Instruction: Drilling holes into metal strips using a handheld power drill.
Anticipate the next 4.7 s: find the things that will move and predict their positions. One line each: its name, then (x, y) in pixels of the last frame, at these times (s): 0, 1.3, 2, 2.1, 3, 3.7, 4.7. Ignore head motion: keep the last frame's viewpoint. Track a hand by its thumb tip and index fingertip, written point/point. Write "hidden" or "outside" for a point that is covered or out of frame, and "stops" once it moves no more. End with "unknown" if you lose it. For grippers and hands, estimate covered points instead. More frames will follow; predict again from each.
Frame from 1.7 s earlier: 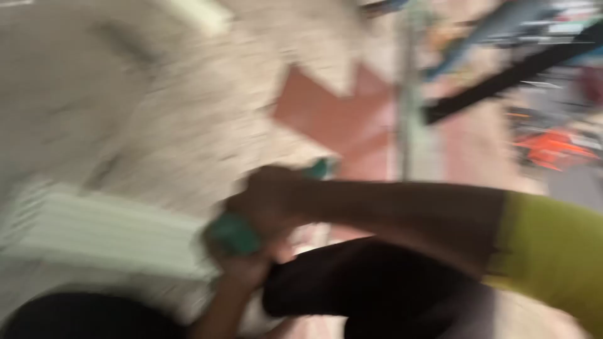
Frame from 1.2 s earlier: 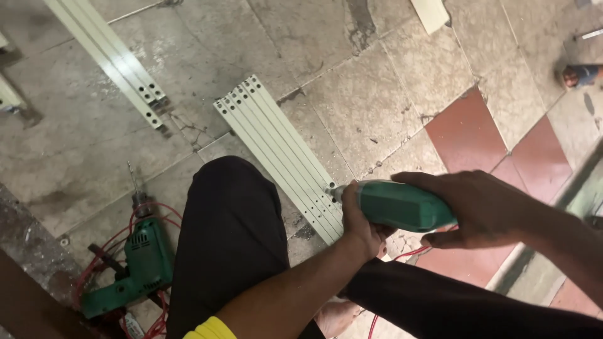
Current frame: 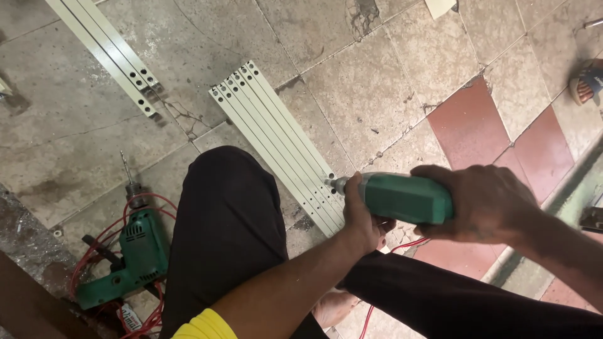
green power drill with thick bit: (398, 197) (377, 199) (397, 194) (392, 201) (396, 190) (388, 183) (389, 190)
left hand: (355, 176)/(382, 188) (338, 179)/(372, 177) (354, 173)/(381, 181) (349, 179)/(377, 183) (354, 171)/(377, 179) (346, 169)/(374, 174) (344, 172)/(369, 174)
right hand: (422, 241)/(416, 177) (399, 240)/(394, 185) (417, 236)/(420, 175) (416, 247)/(414, 183) (423, 230)/(418, 171) (417, 225)/(407, 166) (416, 230)/(402, 168)

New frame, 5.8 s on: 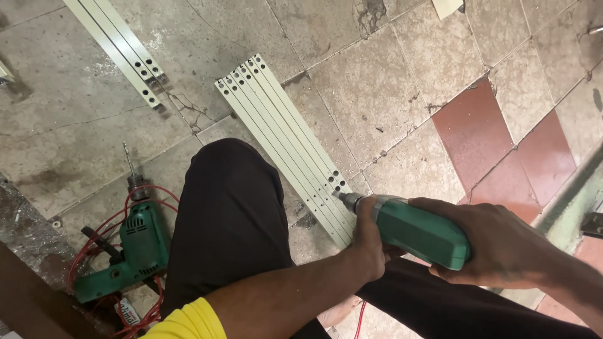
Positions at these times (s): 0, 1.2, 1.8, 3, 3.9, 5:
green power drill with thick bit: (415, 231) (402, 224) (399, 220) (407, 216) (396, 206) (397, 207)
left hand: (371, 198)/(395, 212) (359, 198)/(387, 208) (359, 196)/(382, 209) (365, 192)/(384, 205) (356, 186)/(379, 200) (355, 187)/(378, 198)
right hand: (435, 274)/(410, 202) (426, 269)/(398, 198) (420, 263)/(397, 198) (422, 255)/(404, 194) (414, 249)/(397, 188) (418, 247)/(397, 187)

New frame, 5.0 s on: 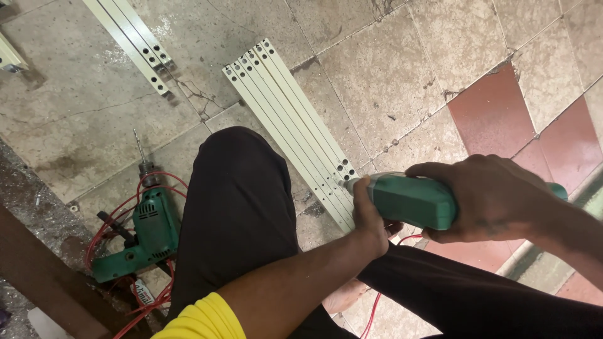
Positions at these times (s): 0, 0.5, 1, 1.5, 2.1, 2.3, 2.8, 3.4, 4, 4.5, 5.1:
green power drill with thick bit: (407, 200) (409, 215) (402, 198) (409, 212) (400, 212) (420, 214) (441, 233) (445, 259) (420, 218) (417, 206) (412, 200)
left hand: (363, 179)/(387, 190) (366, 188)/(387, 196) (359, 180)/(386, 186) (363, 186)/(387, 192) (348, 189)/(380, 196) (368, 187)/(402, 196) (405, 195)/(420, 183) (452, 253)/(466, 231) (373, 181)/(405, 193) (369, 178)/(399, 190) (366, 176)/(393, 188)
right hand: (428, 241)/(407, 179) (431, 261)/(416, 189) (433, 241)/(407, 178) (434, 257)/(413, 190) (438, 261)/(403, 191) (444, 264)/(415, 186) (528, 292)/(469, 245) (500, 300)/(475, 273) (445, 267)/(419, 190) (445, 247)/(416, 184) (424, 239)/(415, 178)

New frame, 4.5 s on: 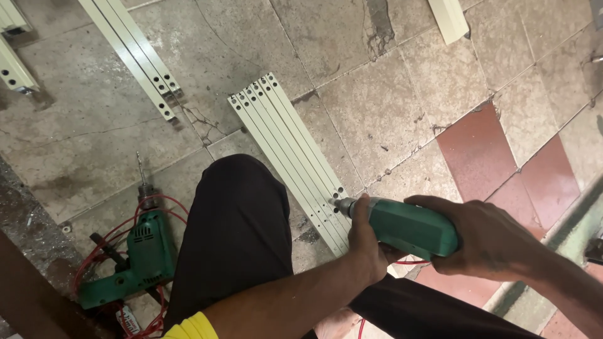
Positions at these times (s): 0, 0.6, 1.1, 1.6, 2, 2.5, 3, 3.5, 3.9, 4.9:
green power drill with thick bit: (407, 226) (402, 220) (394, 220) (388, 215) (394, 214) (386, 223) (379, 207) (390, 198) (393, 207) (419, 259)
left hand: (361, 198)/(390, 209) (358, 196)/(384, 208) (354, 195)/(380, 205) (349, 193)/(376, 204) (352, 191)/(376, 206) (347, 197)/(371, 205) (342, 191)/(376, 197) (349, 183)/(375, 195) (349, 187)/(378, 196) (424, 240)/(433, 223)
right hand: (434, 268)/(406, 205) (413, 260)/(404, 199) (407, 261)/(398, 200) (403, 258)/(393, 197) (405, 252)/(402, 197) (402, 268)/(395, 203) (398, 251)/(386, 195) (410, 235)/(398, 181) (416, 246)/(397, 188) (468, 283)/(446, 262)

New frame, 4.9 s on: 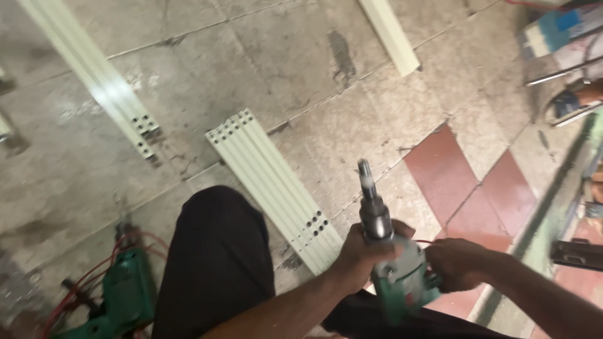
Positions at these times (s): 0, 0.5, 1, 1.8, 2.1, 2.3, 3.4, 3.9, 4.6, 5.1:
green power drill with thick bit: (398, 270) (404, 265) (413, 254) (405, 249) (404, 250) (405, 252) (416, 259) (416, 259) (409, 250) (410, 248)
left hand: (397, 250)/(404, 233) (417, 277)/(412, 265) (429, 256)/(425, 248) (423, 248)/(420, 243) (420, 252)/(416, 245) (422, 257)/(418, 250) (430, 270)/(422, 260) (431, 268)/(423, 258) (422, 257)/(418, 250) (426, 253)/(421, 246)
right hand: (446, 290)/(425, 272) (442, 249)/(432, 230) (407, 175)/(410, 172) (404, 159)/(407, 158) (446, 192)/(434, 187) (480, 228)/(463, 215) (488, 243)/(474, 232) (472, 245)/(477, 238) (470, 219)/(463, 208) (472, 220)/(463, 212)

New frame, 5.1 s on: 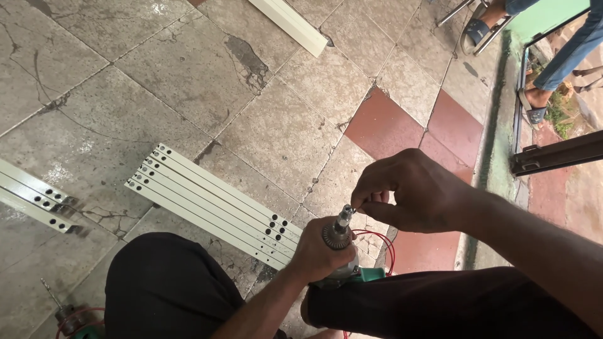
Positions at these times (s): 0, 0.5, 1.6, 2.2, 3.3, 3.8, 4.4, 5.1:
left hand: (355, 249)/(350, 243) (356, 249)/(350, 244) (353, 242)/(344, 243) (362, 254)/(353, 249) (364, 260)/(353, 253) (358, 259)/(355, 246) stops
right hand: (365, 209)/(353, 204) (362, 213)/(355, 208) (358, 213)/(366, 214) (368, 199)/(354, 189) (378, 218)/(359, 212) (371, 212)/(356, 213) (367, 204)/(358, 202) (373, 217)/(370, 212)

